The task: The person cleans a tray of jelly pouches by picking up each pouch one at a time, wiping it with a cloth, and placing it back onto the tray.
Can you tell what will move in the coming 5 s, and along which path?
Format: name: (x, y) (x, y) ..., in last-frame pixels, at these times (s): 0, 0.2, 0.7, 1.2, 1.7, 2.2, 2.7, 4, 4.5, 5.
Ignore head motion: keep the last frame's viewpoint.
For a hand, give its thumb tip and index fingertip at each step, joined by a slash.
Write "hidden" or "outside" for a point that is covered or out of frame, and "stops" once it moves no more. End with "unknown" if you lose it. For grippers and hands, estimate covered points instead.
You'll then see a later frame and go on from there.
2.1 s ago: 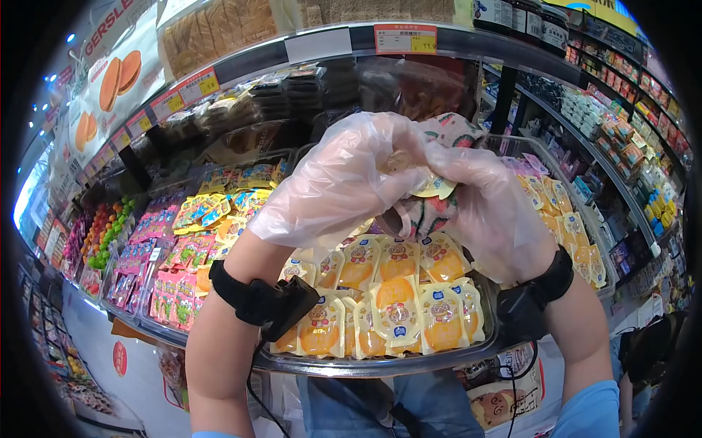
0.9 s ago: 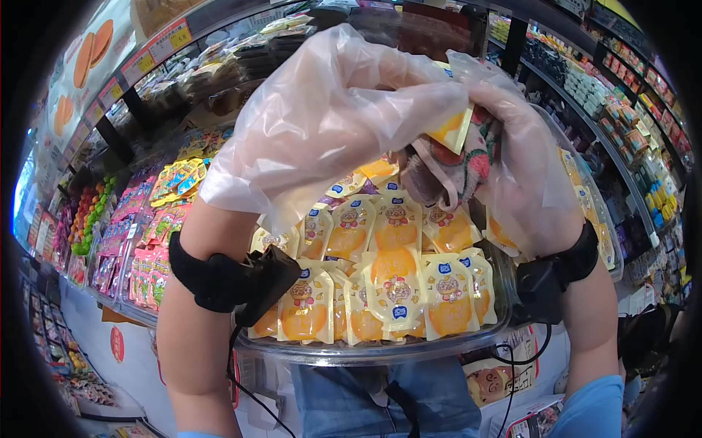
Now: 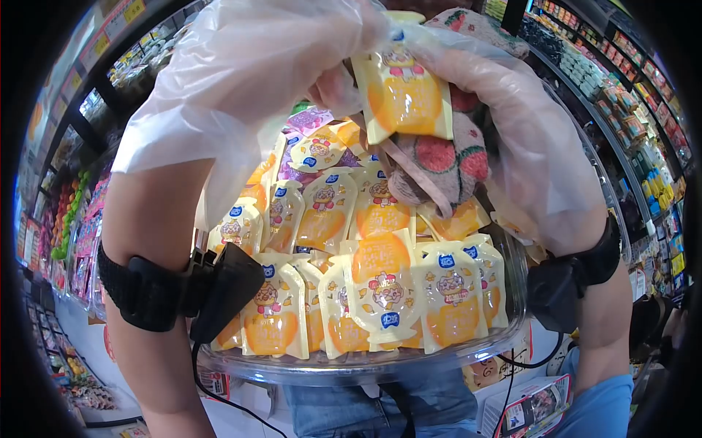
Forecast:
pink watermelon-print cloth: (439, 153) (431, 148) (447, 114) (437, 135) (445, 102) (458, 88) (459, 84) (463, 121) (457, 129) (464, 115)
yellow jelly pouch: (401, 83) (393, 61) (143, 65) (144, 208) (139, 232) hidden hidden hidden hidden hidden
yellow jelly pouch: hidden hidden hidden hidden hidden hidden hidden (434, 55) (424, 65) (425, 17)
yellow jelly pouch: hidden hidden hidden hidden hidden hidden hidden (353, 59) (345, 142) (345, 142)
left hand: (380, 8)/(364, 23) outside/(354, 19) (130, 16)/(133, 28) (154, 180)/(146, 174) (342, 250)/(329, 176) (394, 143)/(352, 125) (395, 161)/(357, 153) (363, 41)/(360, 52) (417, 38)/(384, 37) outside/(405, 5)
right hand: (437, 57)/(409, 37) (426, 56)/(393, 50) (451, 49)/(436, 64) (426, 63)/(433, 93) (457, 33)/(450, 49) (480, 23)/(462, 34) (477, 24)/(463, 35) (462, 61)/(436, 36) (438, 50)/(422, 40) (469, 7)/(422, 15)

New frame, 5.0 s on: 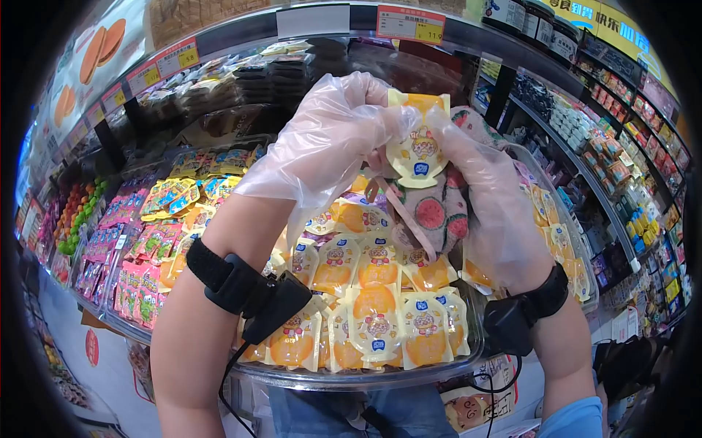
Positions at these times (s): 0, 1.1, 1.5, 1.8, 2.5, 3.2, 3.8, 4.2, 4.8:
pink watermelon-print cloth: (435, 208) (432, 195) (426, 206) (429, 206) (414, 214) (415, 212) (420, 210) (440, 200) (445, 207)
yellow jelly pouch: (418, 137) (428, 168) (419, 170) (420, 177) (405, 170) (378, 121) (422, 156) (416, 139) (418, 173)
left hand: (420, 121)/(406, 123) (436, 165)/(438, 165) (429, 162)/(427, 141) (420, 156)/(388, 126) (407, 140)/(387, 143) (406, 125)/(397, 123) (421, 142)/(419, 132) (409, 141)/(394, 140) (400, 183)/(398, 167)
right hand: (447, 131)/(417, 132) (441, 155)/(423, 132) (437, 180)/(422, 151) (422, 201)/(400, 164) (423, 192)/(402, 160) (437, 180)/(416, 162) (430, 212)/(411, 159) (433, 158)/(414, 156) (446, 150)/(425, 171)

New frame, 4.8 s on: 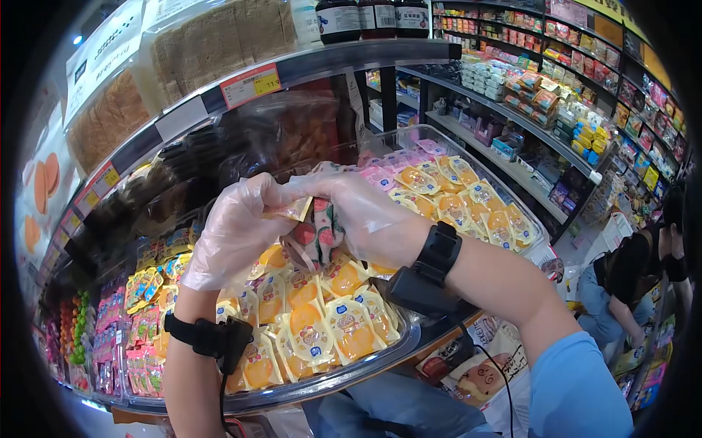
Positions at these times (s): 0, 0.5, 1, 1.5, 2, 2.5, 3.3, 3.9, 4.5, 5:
pink watermelon-print cloth: (316, 228) (294, 240) (302, 236) (300, 243) (300, 247) (301, 240) (310, 288) (307, 266) (282, 266) (285, 244)
yellow jelly pouch: (290, 208) (151, 269) hidden hidden hidden hidden hidden hidden hidden hidden
yellow jelly pouch: (256, 364) (256, 364) (256, 364) (256, 364) (247, 361) (233, 317) (285, 262) (281, 228) (264, 227) (258, 203)
yellow jelly pouch: hidden (219, 381) (219, 381) (219, 381) (221, 380) (193, 343) (249, 291) hidden hidden hidden
left hand: (286, 220)/(277, 208) (147, 246)/(150, 241) (233, 331)/(218, 308) (270, 376)/(253, 328) (281, 350)/(264, 323) (228, 295)/(220, 290) (264, 232)/(261, 235) (287, 249)/(267, 260) (265, 221)/(270, 228) (254, 216)/(259, 202)
right hand: (297, 183)/(289, 206) (289, 213)/(290, 217) (289, 189)/(294, 203) (283, 203)/(287, 215) (284, 203)/(290, 221) (284, 197)/(289, 211) (262, 252)/(260, 243) (270, 208)/(272, 213) (259, 226)/(258, 235) (278, 179)/(271, 210)

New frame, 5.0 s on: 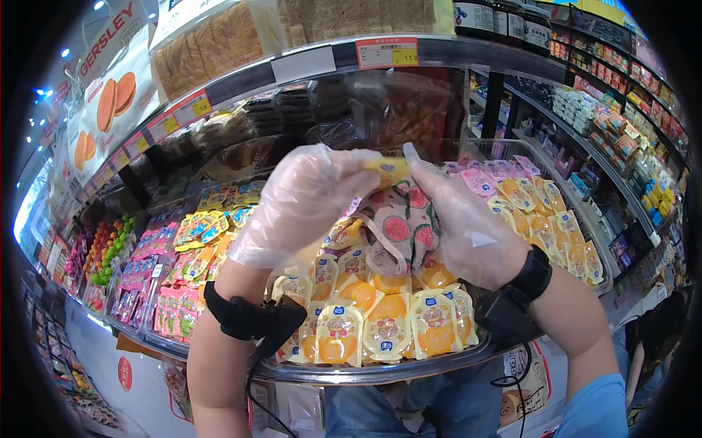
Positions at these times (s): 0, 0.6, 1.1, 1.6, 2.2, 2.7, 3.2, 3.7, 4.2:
pink watermelon-print cloth: (399, 221) (392, 241) (408, 242) (407, 236) (404, 238) (408, 229) (426, 198) (441, 199) (425, 218)
yellow jelly pouch: (386, 171) (393, 214) (375, 198) (366, 184) (370, 209) (371, 211) (367, 159) (380, 165) (380, 185)
left hand: (371, 183)/(377, 171) (380, 213)/(399, 184) (378, 203)/(372, 162) (370, 179)/(347, 168) (392, 235)/(394, 197) (380, 235)/(365, 199) (363, 160)/(344, 162) (366, 166)/(350, 178) (377, 173)/(352, 184)
right hand: (409, 152)/(393, 182) (395, 202)/(374, 192) (391, 195)/(381, 199) (394, 187)/(396, 193) (407, 178)/(383, 182) (391, 199)/(384, 196) (424, 198)/(423, 145) (447, 215)/(437, 149) (431, 154)/(405, 146)

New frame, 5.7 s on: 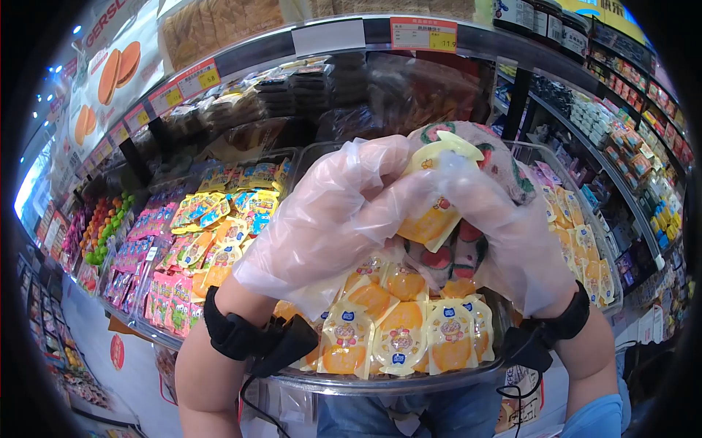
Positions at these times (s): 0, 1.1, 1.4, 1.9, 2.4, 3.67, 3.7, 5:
pink watermelon-print cloth: (466, 208) (434, 232) (441, 228) (439, 243) (434, 240) (447, 230) stops
yellow jelly pouch: (434, 192) (192, 258) hidden hidden hidden hidden hidden hidden
yellow jelly pouch: hidden (295, 290) (295, 290) (309, 283) (323, 277) (417, 173) (418, 174) (409, 188)
left hand: (435, 177)/(413, 201) (196, 246)/(176, 241) (293, 314)/(280, 264) (301, 319)/(281, 288) (351, 297)/(311, 280) (412, 202)/(398, 171) (410, 204)/(394, 176) (413, 208)/(407, 161)
right hand: (455, 169)/(424, 153) (440, 195)/(440, 195) (448, 197)/(442, 199) (448, 212)/(445, 225) (438, 211)/(428, 212) (444, 182)/(432, 167) (442, 182)/(432, 168) (433, 191)/(429, 183)

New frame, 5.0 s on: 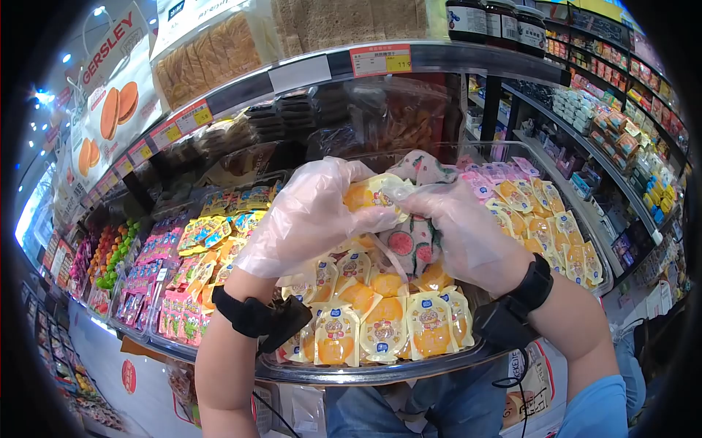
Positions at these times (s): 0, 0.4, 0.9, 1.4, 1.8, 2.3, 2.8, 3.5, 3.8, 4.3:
pink watermelon-print cloth: (410, 230) (422, 234) (422, 220) (397, 227) (413, 231) (433, 215) (439, 226) (428, 226) (418, 238) (408, 248)
yellow jelly pouch: (377, 197) (384, 216) (383, 190) (381, 174) (388, 187) (389, 233) (392, 240) (275, 174) (205, 261) hidden
left hand: (382, 214)/(375, 175) (376, 212)/(352, 213) (375, 187)/(364, 198) (380, 175)/(366, 185) (384, 199)/(367, 208) (379, 265)/(391, 245) (375, 279)/(392, 245) (259, 158)/(265, 182) (198, 240)/(188, 270) (314, 299)/(300, 271)
right hand: (396, 198)/(392, 191) (402, 191)/(398, 186) (417, 161)/(411, 163) (400, 185)/(377, 175) (396, 200)/(384, 173) (391, 234)/(380, 192) (406, 217)/(389, 191) (427, 168)/(409, 181) (415, 224)/(400, 200) (413, 206)/(406, 216)

